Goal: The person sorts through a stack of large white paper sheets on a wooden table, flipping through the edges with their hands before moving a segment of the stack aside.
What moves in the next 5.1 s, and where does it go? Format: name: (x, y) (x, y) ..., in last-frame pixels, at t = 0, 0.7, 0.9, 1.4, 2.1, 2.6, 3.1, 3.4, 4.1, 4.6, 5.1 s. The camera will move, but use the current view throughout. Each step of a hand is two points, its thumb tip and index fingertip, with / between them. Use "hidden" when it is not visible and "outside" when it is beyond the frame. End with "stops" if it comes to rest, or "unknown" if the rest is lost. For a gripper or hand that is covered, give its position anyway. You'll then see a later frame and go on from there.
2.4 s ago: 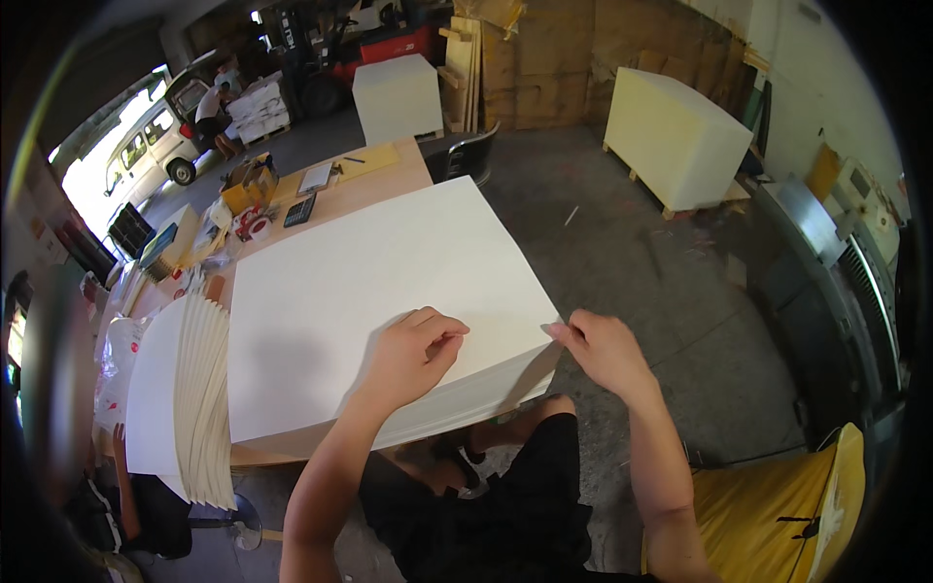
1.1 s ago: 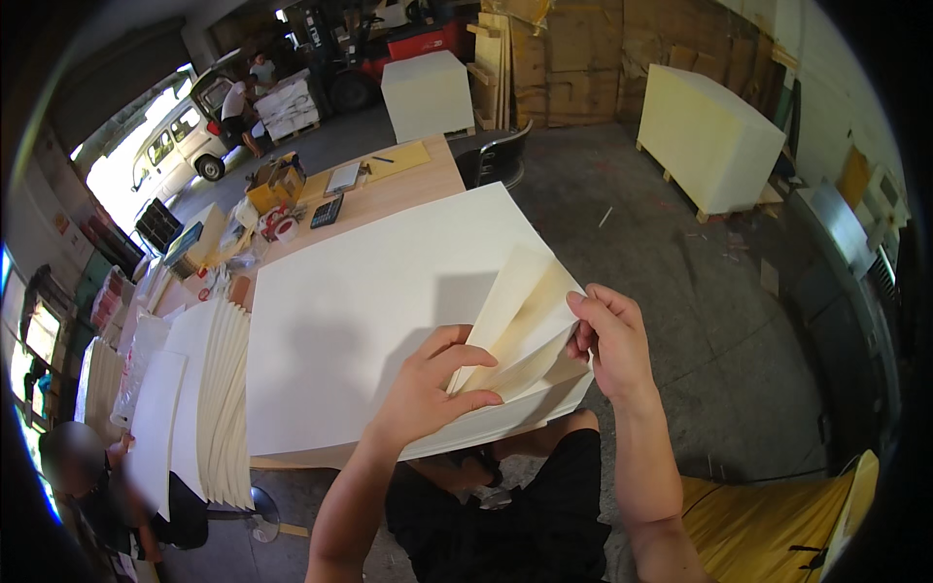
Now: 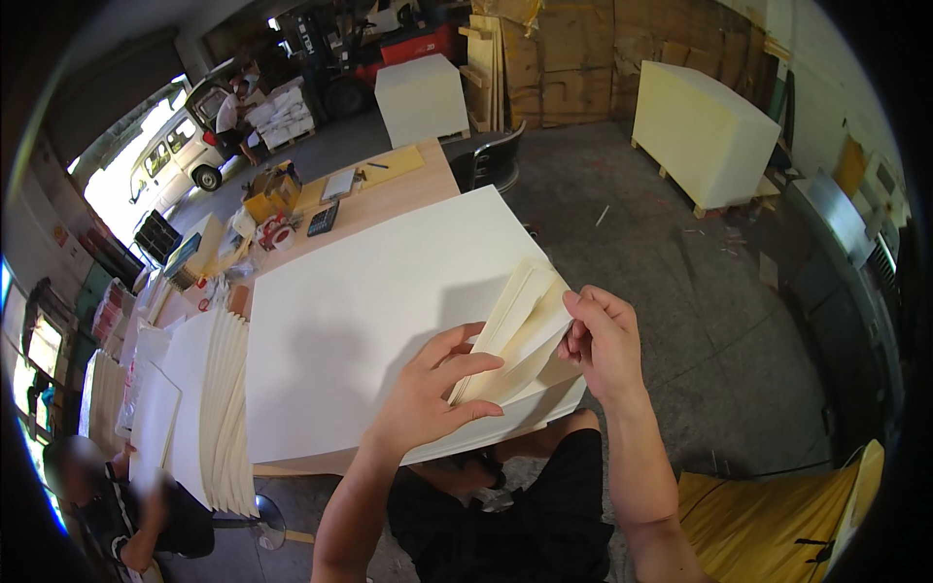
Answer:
left hand: (494, 400)/(499, 361) (496, 396)/(509, 350) (498, 382)/(504, 337) (480, 370)/(507, 350) (503, 399)/(501, 357) (504, 392)/(508, 356) (495, 377)/(504, 349) (501, 391)/(505, 356) (498, 396)/(503, 353) (504, 385)/(520, 330) (498, 375)/(509, 323)
right hand: (570, 290)/(582, 330) (515, 409)/(510, 383) (529, 395)/(528, 376) (551, 317)/(577, 338) (571, 298)/(587, 337) (571, 296)/(581, 336) (570, 300)/(584, 339) (573, 299)/(586, 337) (586, 340)/(599, 348) (529, 412)/(512, 381) (588, 348)/(610, 362)

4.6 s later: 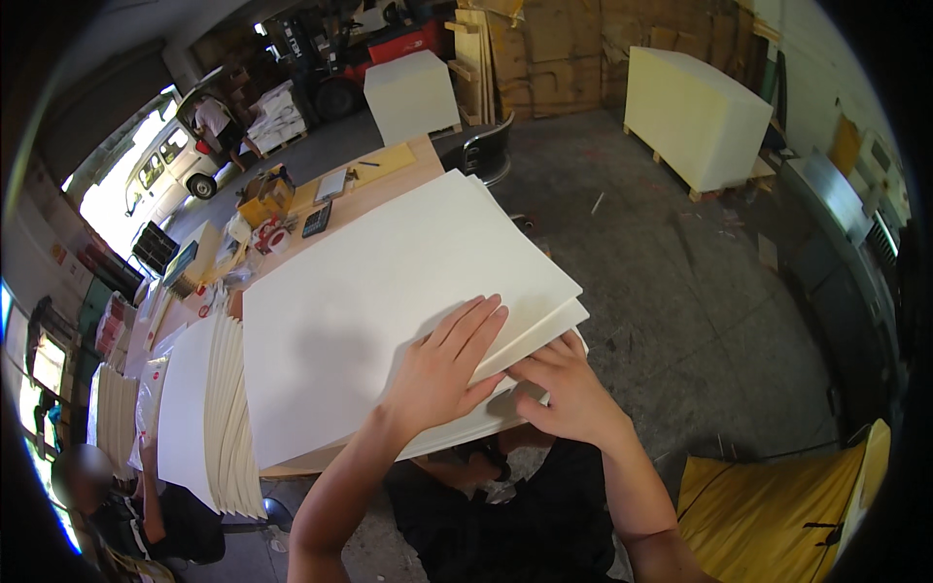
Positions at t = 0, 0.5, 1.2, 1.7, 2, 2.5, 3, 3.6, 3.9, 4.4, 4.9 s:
left hand: (496, 373)/(508, 317) (490, 364)/(497, 310) (502, 390)/(503, 343) (473, 351)/(505, 327) (499, 386)/(504, 343) (488, 367)/(504, 336) (488, 367)/(505, 338) (498, 388)/(504, 348) (505, 390)/(526, 348) (506, 375)/(507, 325) (491, 349)/(511, 305)
right hand: (522, 400)/(503, 369) (578, 332)/(602, 346) (558, 290)/(573, 326) (549, 298)/(566, 332) (560, 287)/(570, 322) (562, 287)/(574, 324) (558, 298)/(569, 335) (576, 336)/(588, 350) (524, 399)/(513, 367) (579, 349)/(594, 356) (564, 303)/(577, 338)

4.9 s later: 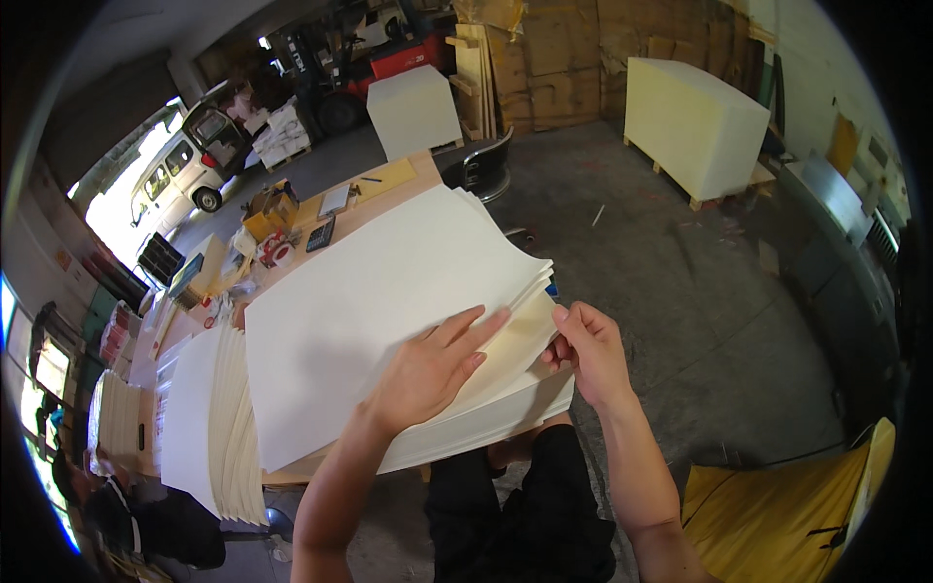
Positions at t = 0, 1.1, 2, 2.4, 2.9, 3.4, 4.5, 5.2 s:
left hand: (481, 357)/(499, 315) (478, 372)/(502, 350) (493, 389)/(500, 353) (487, 382)/(502, 349) (493, 393)/(504, 352) (501, 394)/(528, 355) (491, 367)/(513, 338) (486, 368)/(511, 340)
right hand: (551, 311)/(565, 346) (544, 310)/(556, 344) (555, 303)/(562, 338) (560, 305)/(564, 344) (563, 307)/(566, 341) (521, 405)/(507, 377) (555, 306)/(570, 338) (558, 310)/(567, 344)

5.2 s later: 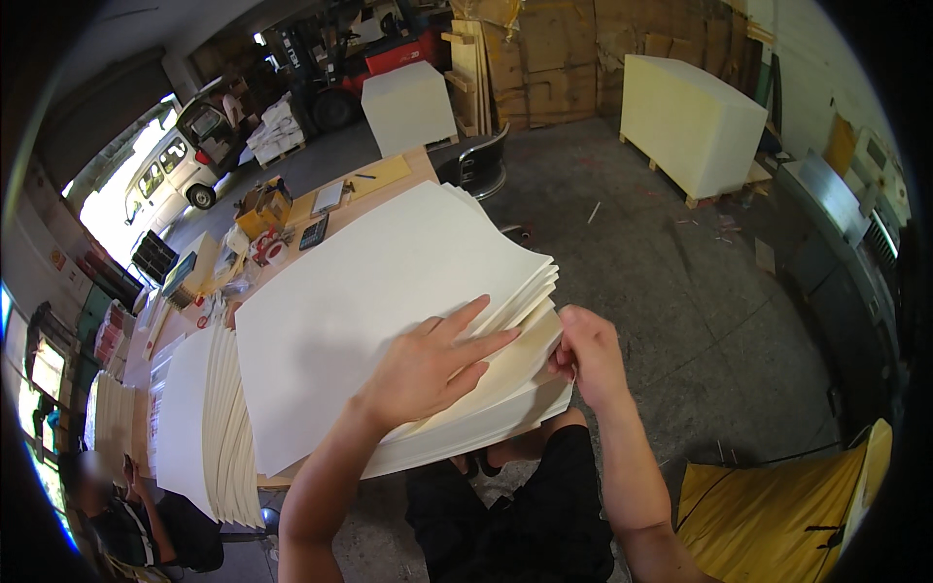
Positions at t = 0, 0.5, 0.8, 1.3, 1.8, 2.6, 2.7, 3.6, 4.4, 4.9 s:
sheaf of large white paper sheets: (379, 306) (380, 306) (381, 304) (379, 306) (380, 305) (388, 306) (389, 306) (357, 319) (382, 317) (384, 307)
left hand: (484, 372)/(510, 343) (497, 397)/(508, 351) (485, 370)/(508, 346) (490, 387)/(509, 352) (498, 396)/(511, 355) (491, 401)/(513, 345) (488, 397)/(509, 343) (507, 380)/(499, 315) (496, 398)/(510, 360) (492, 400)/(508, 357)
right hand: (558, 312)/(567, 347) (560, 309)/(568, 340) (552, 317)/(561, 346) (560, 314)/(570, 346) (558, 312)/(567, 340) (504, 416)/(493, 386) (504, 415)/(493, 386) (591, 339)/(609, 350) (559, 318)/(573, 346) (559, 322)/(570, 352)

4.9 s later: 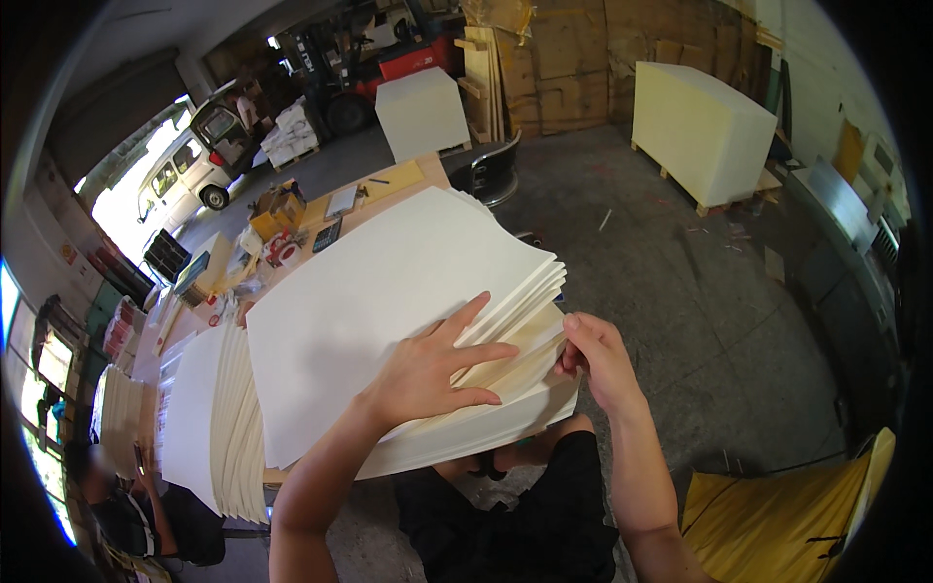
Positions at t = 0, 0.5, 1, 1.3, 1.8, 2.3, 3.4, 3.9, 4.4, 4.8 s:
sheaf of large white paper sheets: (391, 299) (385, 308) (386, 304) (385, 304) (385, 304) (384, 303) (370, 309) (377, 308) stops
left hand: (494, 395)/(511, 352) (489, 395)/(501, 368) (488, 387)/(506, 360) (491, 396)/(508, 364) (484, 380)/(511, 359) (494, 403)/(510, 363) (508, 393)/(508, 329) (490, 371)/(502, 312) (491, 393)/(509, 357) (491, 401)/(508, 356)
right hand: (563, 318)/(574, 349) (557, 320)/(565, 352) (552, 328)/(562, 360) (557, 319)/(563, 351) (550, 327)/(560, 358) (571, 328)/(573, 355) (533, 401)/(530, 376) (547, 343)/(570, 360) (558, 321)/(568, 353) (558, 323)/(566, 357)

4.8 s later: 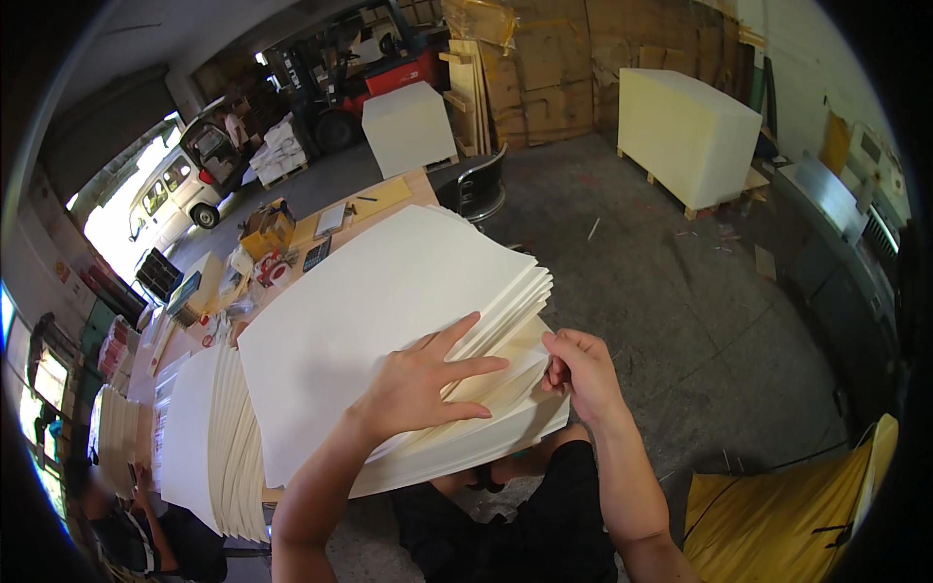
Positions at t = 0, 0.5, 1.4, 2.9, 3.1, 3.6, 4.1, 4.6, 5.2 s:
sheaf of large white paper sheets: (375, 321) (373, 322) (377, 322) (374, 321) (374, 320) (372, 324) (331, 351) (368, 342) (341, 353)
left hand: (486, 412)/(501, 367) (468, 390)/(495, 377) (482, 404)/(501, 374) (487, 413)/(503, 379) (488, 413)/(503, 378) (488, 422)/(514, 385) (440, 395)/(435, 350) (309, 463)/(334, 427) (264, 393)/(290, 389)
right hand: (548, 332)/(558, 365) (541, 337)/(561, 367) (549, 333)/(557, 368) (547, 333)/(558, 364) (559, 338)/(567, 366) (496, 435)/(487, 406) (503, 361)/(489, 346) (490, 319)/(479, 311) (521, 343)/(505, 339)

